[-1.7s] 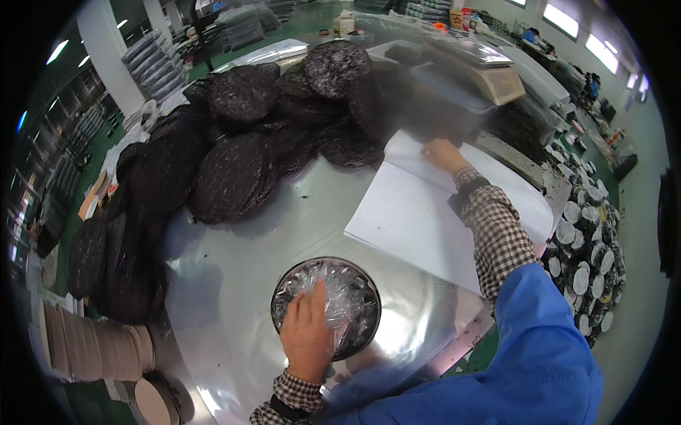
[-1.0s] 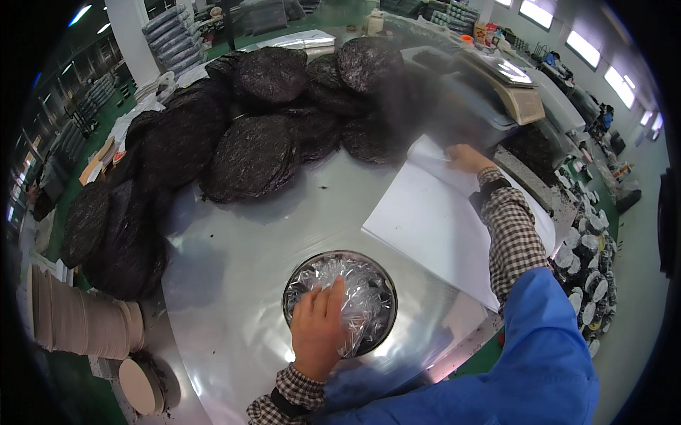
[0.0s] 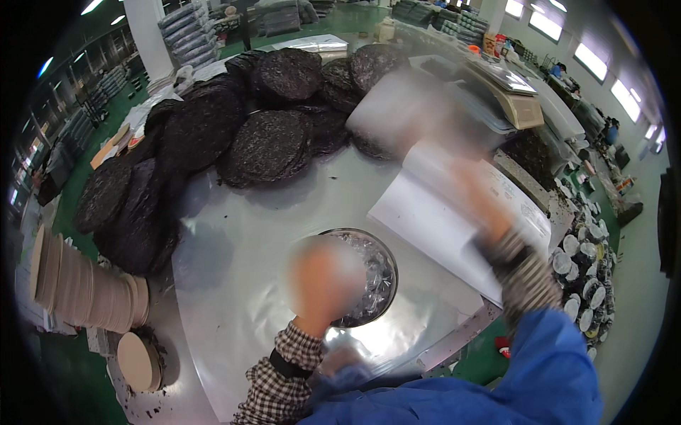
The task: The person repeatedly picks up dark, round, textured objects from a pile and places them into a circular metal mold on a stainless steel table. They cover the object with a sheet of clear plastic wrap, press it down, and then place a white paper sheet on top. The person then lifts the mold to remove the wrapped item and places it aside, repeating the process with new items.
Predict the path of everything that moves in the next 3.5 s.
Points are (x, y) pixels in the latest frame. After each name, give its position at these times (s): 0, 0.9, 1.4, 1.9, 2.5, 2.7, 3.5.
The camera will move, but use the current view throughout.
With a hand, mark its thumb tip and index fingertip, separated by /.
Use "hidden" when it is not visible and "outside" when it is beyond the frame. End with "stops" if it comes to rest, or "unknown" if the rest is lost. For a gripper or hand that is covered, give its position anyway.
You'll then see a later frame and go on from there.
round metal ring mold: (349, 277) (352, 278) (359, 275) (370, 254) (398, 250) (402, 262) (297, 266)
plastic-wrapped seaweed cake: (353, 277) (354, 279) (427, 255) hidden hidden hidden hidden
round white printed label: (406, 115) (353, 274) (430, 250) hidden hidden hidden hidden
clear plastic wrap sheet: hidden hidden hidden (338, 306) (345, 304) (349, 300) (309, 274)
left hand: (360, 277)/(340, 257) (340, 278)/(331, 239) (308, 274)/(317, 268) (393, 323)/(391, 310) (413, 339)/(408, 327) (365, 301)/(365, 301) (293, 318)/(260, 286)
right hand: (439, 159)/(432, 144) (367, 237)/(367, 232) (485, 259)/(481, 214) (389, 296)/(394, 281) (425, 296)/(435, 284) (431, 315)/(440, 303) (402, 127)/(409, 127)

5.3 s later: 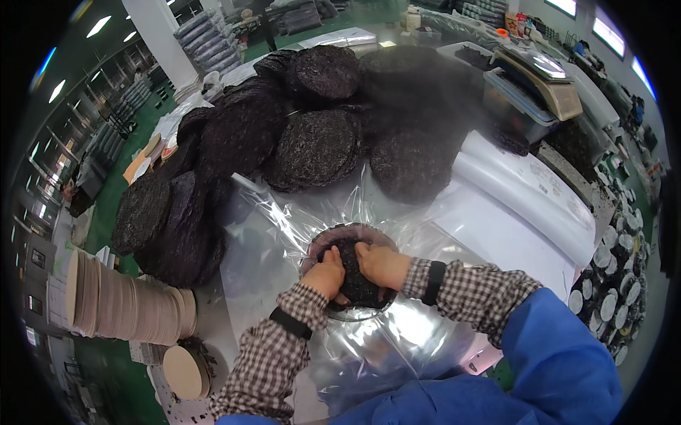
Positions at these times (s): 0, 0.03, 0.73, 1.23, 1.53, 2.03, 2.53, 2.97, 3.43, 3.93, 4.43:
round metal ring mold: (349, 271) (349, 271) (352, 281) (353, 308) stops
clear plastic wrap sheet: (351, 297) (348, 297) (364, 341) stops
dark round seaweed disc: (411, 166) (411, 166) (400, 168) (345, 272) (347, 273) (352, 267) (353, 274) (351, 272) (352, 275) (352, 273) (338, 278)
left hand: (344, 293)/(328, 249) (341, 289)/(328, 248) (380, 321)/(371, 314) (276, 235)/(279, 226) (334, 256)/(320, 212) (324, 235)/(308, 202) (362, 277)/(354, 271) (369, 283)/(347, 250) (385, 287)/(371, 253) (391, 288)/(382, 249) (373, 281)/(361, 251)
right hand: (370, 275)/(369, 264) (368, 275)/(368, 266) (404, 189)/(409, 175) (376, 238)/(361, 225) (363, 251)/(358, 232) (357, 248)/(355, 230) (365, 254)/(364, 236) (383, 282)/(374, 261) (449, 191)/(435, 185) (471, 305)/(466, 294) (373, 324)/(398, 253)

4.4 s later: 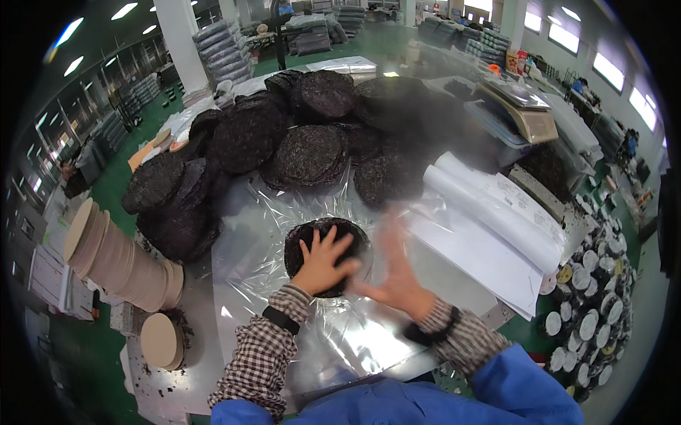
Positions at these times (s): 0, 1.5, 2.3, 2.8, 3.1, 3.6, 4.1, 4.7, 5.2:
round metal ring mold: (327, 258) (327, 258) (327, 258) (327, 258) (327, 258) (327, 258) (327, 258) (376, 278) (384, 281)
clear plastic wrap sheet: (340, 287) (372, 277) (384, 271) (385, 270) (382, 270) (374, 276) (376, 274) (376, 280) (382, 279)
dark round seaweed disc: (326, 256) (366, 286) (377, 276) (376, 277) (374, 276) (373, 277) (377, 276) (376, 280) (381, 277)
round white printed label: hidden hidden (524, 202) (517, 204) (520, 192) (389, 262) (375, 265) (373, 273) (380, 270)
left hand: (356, 265)/(349, 239) (359, 294)/(372, 274) (372, 274)/(375, 249) (379, 284)/(378, 250) (377, 285)/(368, 257) (379, 278)/(368, 254) (363, 277)/(335, 241) (401, 303)/(408, 278) (354, 259)/(350, 242)
right hand: (350, 291)/(377, 226) (393, 277)/(382, 249) (510, 228)/(503, 235) (517, 211)/(521, 208) (530, 192)/(531, 191) (376, 276)/(366, 250) (345, 290)/(340, 256) (394, 242)/(394, 242) (398, 239)/(396, 238)

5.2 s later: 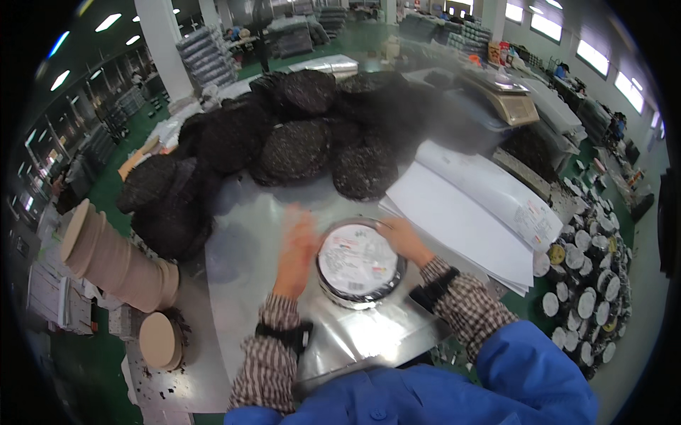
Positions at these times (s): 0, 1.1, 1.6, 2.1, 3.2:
round metal ring mold: (361, 266) (383, 218) (462, 202) stops
clear plastic wrap sheet: hidden (353, 297) (362, 279) (361, 289) (366, 274)
left hand: (329, 248)/(325, 233) (381, 291)/(378, 290) (334, 243)/(334, 249) (326, 246)/(329, 253) (330, 271)/(326, 278)
right hand: (372, 227)/(370, 227) (402, 253)/(411, 240) (408, 244)/(406, 214) (377, 267)/(377, 264) (431, 309)/(426, 302)

